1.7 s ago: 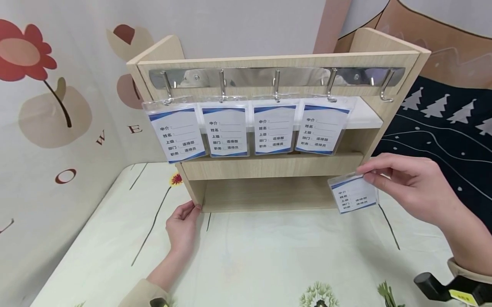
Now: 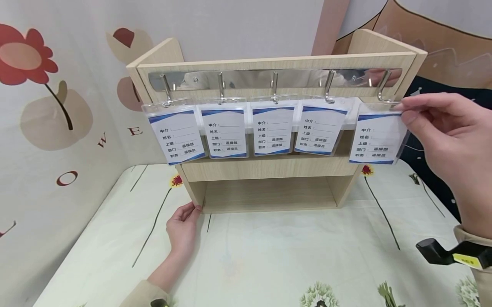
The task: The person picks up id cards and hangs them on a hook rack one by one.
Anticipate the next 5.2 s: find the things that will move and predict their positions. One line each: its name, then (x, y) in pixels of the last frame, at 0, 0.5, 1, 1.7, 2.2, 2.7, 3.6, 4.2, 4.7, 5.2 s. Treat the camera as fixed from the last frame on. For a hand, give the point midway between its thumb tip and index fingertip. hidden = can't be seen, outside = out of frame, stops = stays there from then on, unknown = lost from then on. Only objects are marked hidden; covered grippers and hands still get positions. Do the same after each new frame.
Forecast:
blue and white ID card in clear holder: (379, 134) (379, 133) (381, 137) (381, 141) (379, 139) (378, 138) (366, 133) (366, 128) stops
right hand: (403, 102) (401, 99) (400, 100) (397, 102) (398, 101) (397, 102) (391, 101) (388, 98) (402, 103) (393, 157)

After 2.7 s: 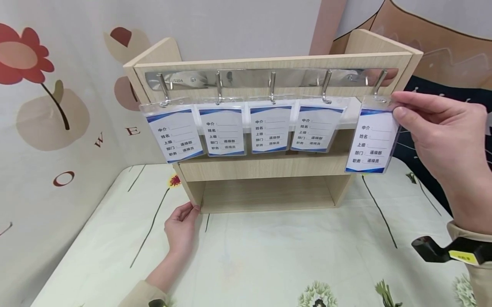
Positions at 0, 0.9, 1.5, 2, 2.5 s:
blue and white ID card in clear holder: (373, 136) (362, 132) (362, 127) stops
right hand: (391, 102) (386, 101) (383, 98) (396, 102) (388, 155)

